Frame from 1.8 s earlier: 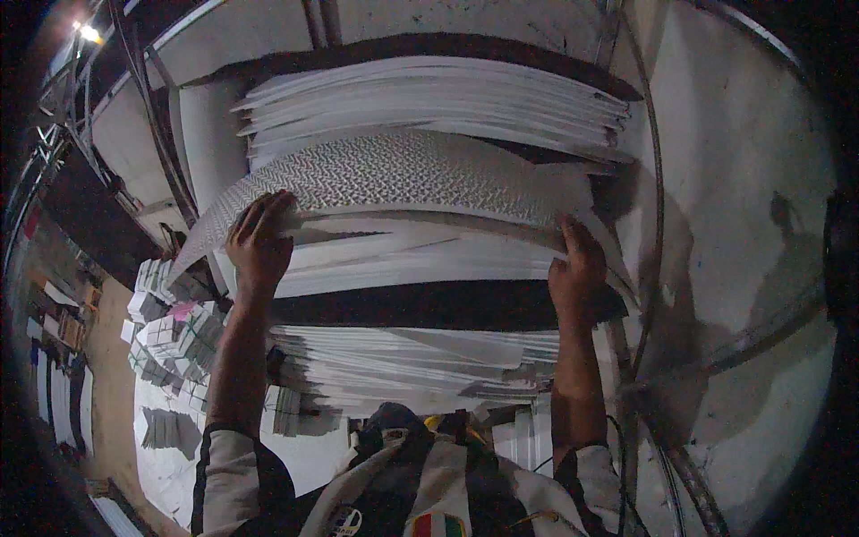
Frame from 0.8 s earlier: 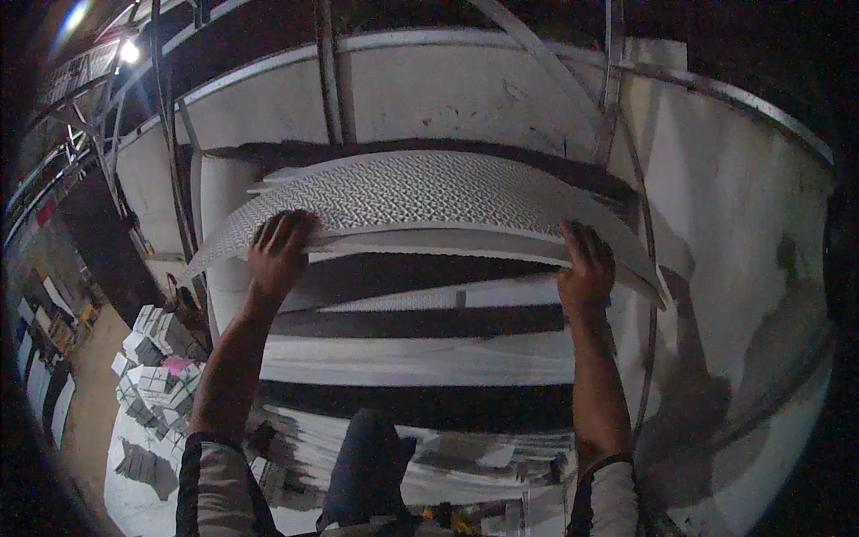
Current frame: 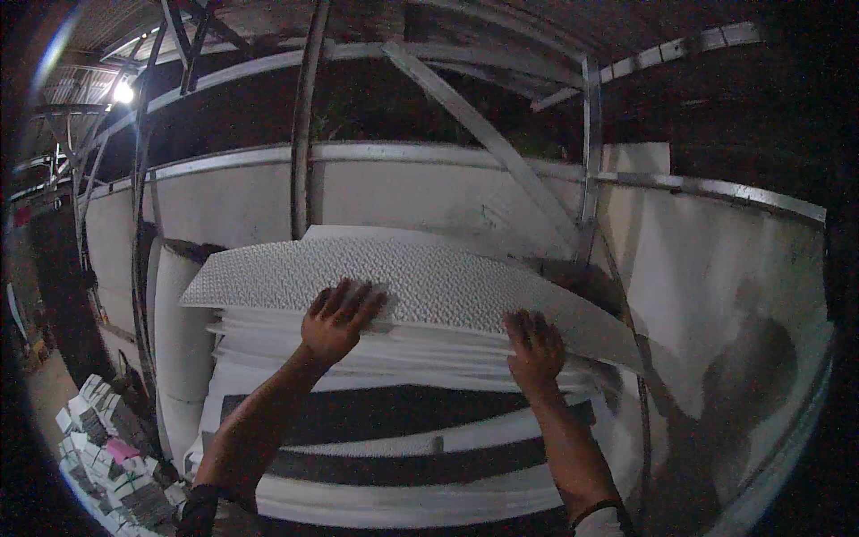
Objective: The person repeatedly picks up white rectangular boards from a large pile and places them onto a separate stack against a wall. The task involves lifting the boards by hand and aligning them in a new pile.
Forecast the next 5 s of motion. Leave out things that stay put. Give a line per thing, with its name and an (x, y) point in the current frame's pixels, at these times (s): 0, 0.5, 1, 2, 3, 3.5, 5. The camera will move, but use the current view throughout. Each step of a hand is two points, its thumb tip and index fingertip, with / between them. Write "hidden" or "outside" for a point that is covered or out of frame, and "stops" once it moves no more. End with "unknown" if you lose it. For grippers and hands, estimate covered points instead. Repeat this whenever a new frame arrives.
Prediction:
textured white foam sheets: (423, 283) (434, 275) (436, 312) (435, 307) (435, 307) (435, 307) hidden
left hand: (358, 312)/(380, 293) (370, 314)/(386, 295) (383, 336)/(390, 316) (400, 371)/(381, 342) outside/(466, 527) outside unknown
right hand: (519, 348)/(509, 316) (522, 320)/(506, 304) (503, 343)/(493, 323) (475, 374)/(496, 346) (483, 533)/(515, 507) outside unknown

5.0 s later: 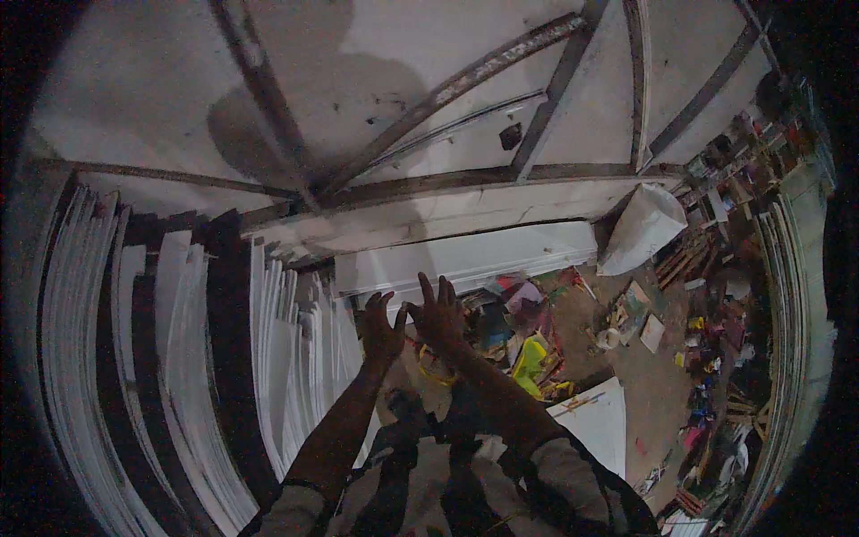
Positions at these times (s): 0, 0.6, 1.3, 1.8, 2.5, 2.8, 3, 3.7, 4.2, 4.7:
left hand: (405, 309)/(390, 293) (451, 276)/(439, 258) (440, 278)/(431, 262) (438, 277)/(431, 258) (432, 265)/(429, 250) (415, 269)/(417, 253) (413, 270)/(414, 252) (422, 278)/(416, 255) (414, 276)/(415, 258) (426, 267)/(432, 253)
right hand: (408, 307)/(422, 275) (456, 273)/(465, 248) (457, 276)/(456, 256) (460, 269)/(456, 254) (476, 253)/(475, 243) (483, 250)/(479, 240) (483, 254)/(481, 241) (480, 259)/(482, 245) (492, 255)/(490, 239) (492, 255)/(484, 241)

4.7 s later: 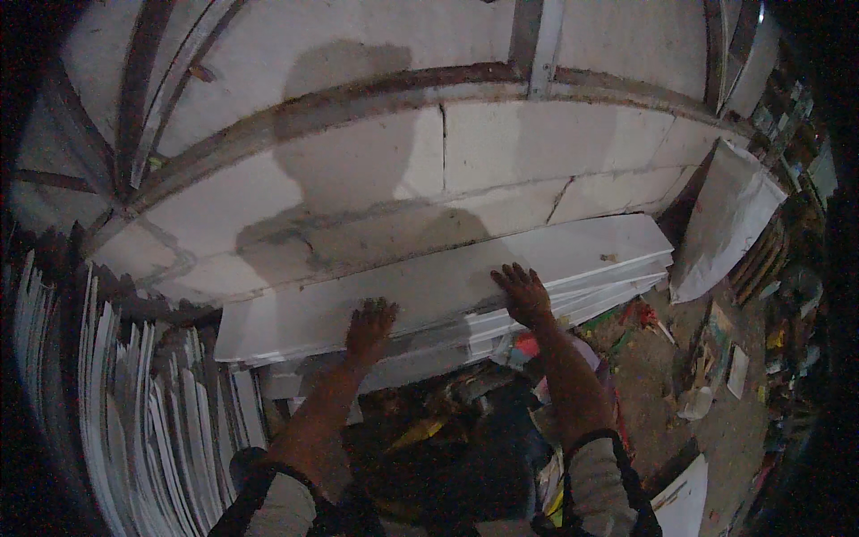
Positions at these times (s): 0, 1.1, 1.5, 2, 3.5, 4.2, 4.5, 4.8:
bundle of smooth white foam sheets: (443, 285) (404, 299) (133, 296) hidden hidden hidden hidden hidden
left hand: (386, 329)/(395, 302) (387, 351)/(415, 306) (135, 462)/(120, 296) unknown
right hand: (511, 298)/(494, 271) (550, 346)/(525, 293) (566, 500)/(521, 275) unknown

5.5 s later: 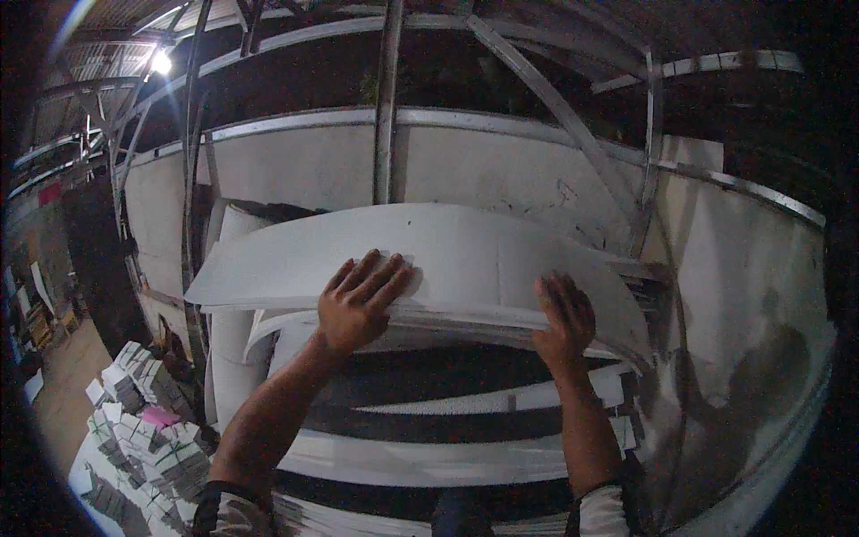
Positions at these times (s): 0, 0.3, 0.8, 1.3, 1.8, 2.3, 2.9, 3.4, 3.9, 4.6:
bundle of smooth white foam sheets: (450, 266) (467, 212) (485, 221) (462, 249) (458, 216) (462, 192) (465, 241) (481, 240) (480, 238) (488, 235)
left hand: (380, 304)/(408, 268) (406, 243)/(432, 214) (449, 241)/(468, 217) (412, 267)/(420, 244) (411, 217)/(427, 203) (421, 194)/(438, 180) (399, 252)/(404, 234) (408, 257)/(404, 233) (426, 251)/(419, 233) (426, 247)/(412, 226)
right hand: (549, 319)/(542, 282) (550, 263)/(541, 230) (550, 258)/(543, 228) (545, 278)/(535, 251) (542, 266)/(539, 242) (536, 258)/(538, 236) (525, 268)/(516, 244) (514, 265)/(512, 240) (506, 254)/(511, 238) (513, 253)/(530, 237)

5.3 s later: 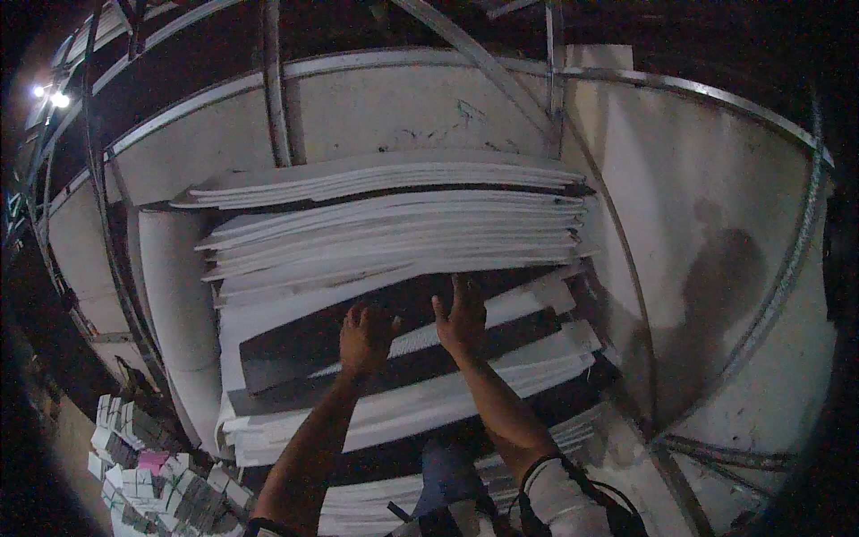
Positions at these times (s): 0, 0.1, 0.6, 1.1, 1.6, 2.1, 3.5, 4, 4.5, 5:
left hand: (396, 327)/(373, 308) (398, 348)/(374, 327) (465, 434)/(449, 415) (547, 503)/(538, 484) outside/(596, 532) outside outside outside/(601, 530) (584, 534)/(600, 526) outside/(606, 529)
right hand: (435, 300)/(455, 277) (436, 321)/(461, 296) (473, 414)/(501, 390) (549, 497)/(577, 474) outside outside outside outside outside outside

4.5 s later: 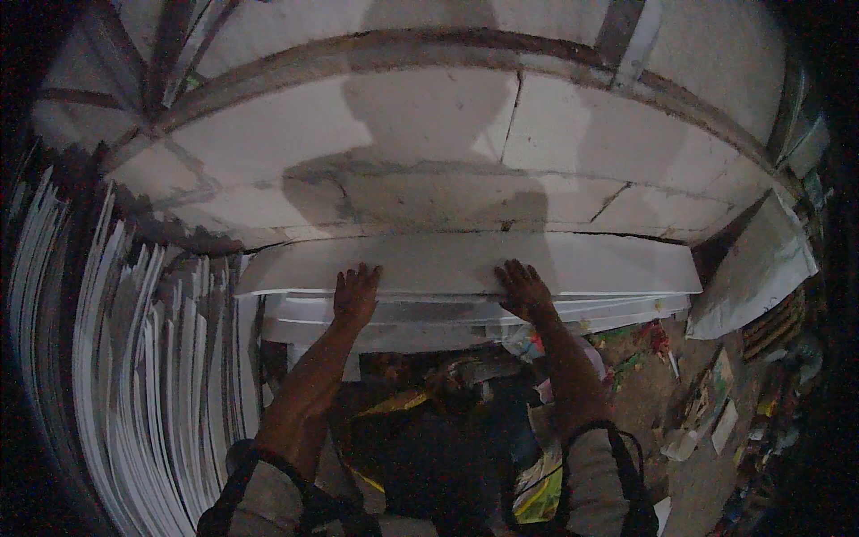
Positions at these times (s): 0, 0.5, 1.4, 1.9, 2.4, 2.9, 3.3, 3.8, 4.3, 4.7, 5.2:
pair of smooth white foam sheets: (463, 266) (450, 271) (457, 283) (466, 273) (465, 275) (456, 265) (432, 267) (347, 268) hidden hidden hidden
left hand: (375, 299)/(376, 268) (372, 295)/(357, 269) (357, 294)/(352, 272) (386, 273)/(382, 257) (393, 278)/(385, 261) (387, 317)/(386, 282) (366, 298)/(373, 284) (331, 240)/(341, 217) (153, 340)/(148, 291) unknown
right hand: (500, 304)/(497, 267) (509, 287)/(514, 263) (523, 276)/(513, 257) (521, 289)/(528, 266) (527, 305)/(527, 289) (523, 288)/(520, 277) (521, 278)/(508, 261) (560, 249)/(550, 213) (473, 289)/(458, 229) (274, 414)/(116, 344) unknown

